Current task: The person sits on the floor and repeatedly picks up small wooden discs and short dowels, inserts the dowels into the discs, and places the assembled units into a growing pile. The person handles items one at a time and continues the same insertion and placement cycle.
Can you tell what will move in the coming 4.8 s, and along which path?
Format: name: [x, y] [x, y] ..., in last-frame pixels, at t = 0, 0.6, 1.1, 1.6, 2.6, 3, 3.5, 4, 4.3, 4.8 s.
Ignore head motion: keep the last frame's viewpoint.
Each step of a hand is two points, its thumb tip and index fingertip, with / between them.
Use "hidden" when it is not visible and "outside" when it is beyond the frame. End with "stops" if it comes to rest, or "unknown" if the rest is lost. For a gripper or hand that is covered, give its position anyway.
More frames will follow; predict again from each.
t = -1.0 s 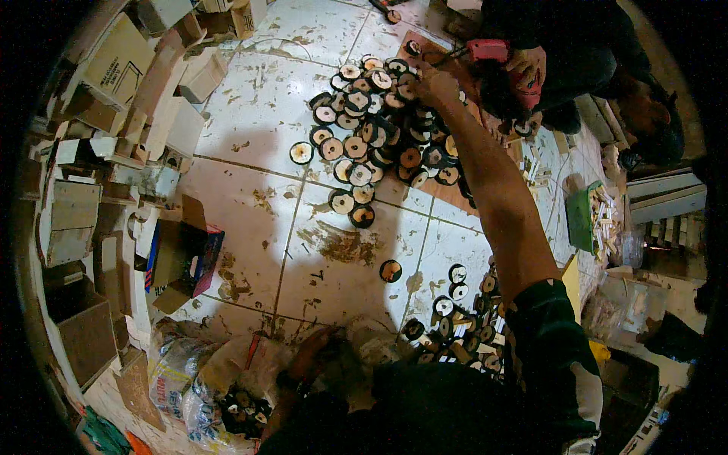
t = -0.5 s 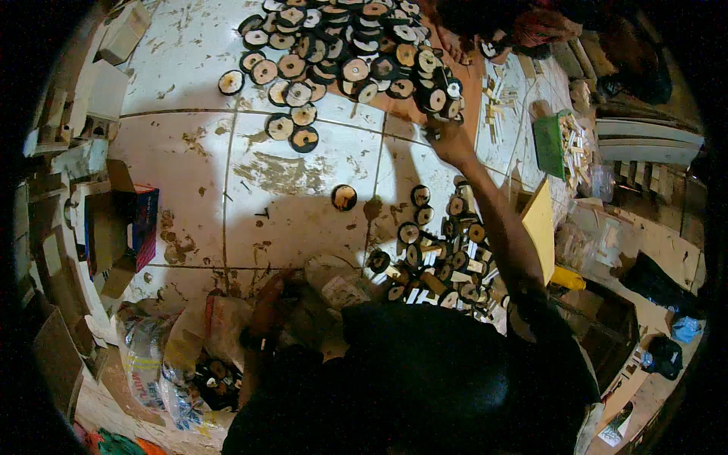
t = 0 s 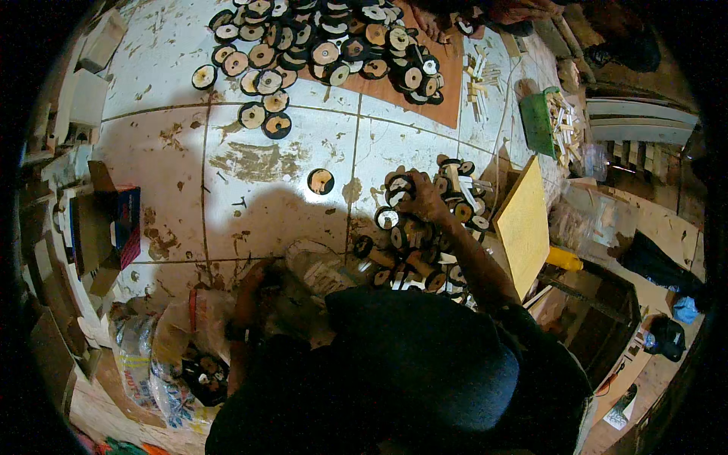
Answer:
pair of black-rimmed wooden discs on a dowel: [399, 190] [381, 95] outside hidden hidden hidden hidden hidden hidden hidden
black-rimmed wooden disc: [321, 181] [321, 181] [321, 181] [321, 181] [321, 188] [315, 180] [266, 250] [278, 270] [281, 265] [279, 263]
right hand: [397, 206]/[401, 172] [375, 109]/[384, 82] outside outside [327, 195]/[329, 172] [315, 188]/[316, 171] [285, 254]/[270, 244] [281, 267]/[263, 262] [287, 254]/[272, 249] [285, 254]/[276, 248]

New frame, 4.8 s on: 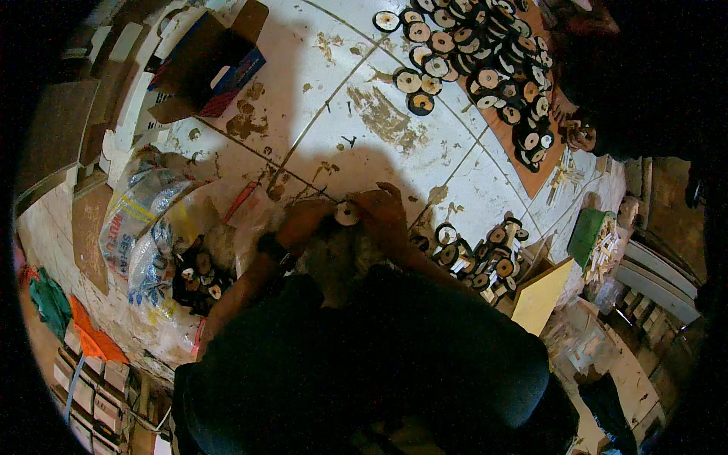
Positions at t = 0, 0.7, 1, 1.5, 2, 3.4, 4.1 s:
black-rimmed wooden disc: [347, 213] [339, 193] [436, 93] hidden hidden hidden hidden
black-rimmed wooden wheel unit: hidden [323, 213] [319, 194] [325, 195] [319, 175] [332, 164] [363, 132]
left hand: [332, 211]/[335, 213] [327, 195]/[329, 192] [318, 174]/[333, 177] [311, 180]/[332, 182] [326, 183]/[318, 155] [315, 158]/[335, 158] [321, 155]/[326, 147]
right hand: [354, 209]/[351, 199] [342, 201]/[339, 181] [433, 101]/[445, 88] [401, 107]/[407, 93] [360, 121]/[359, 110] [354, 159]/[354, 148] [374, 137]/[369, 129]

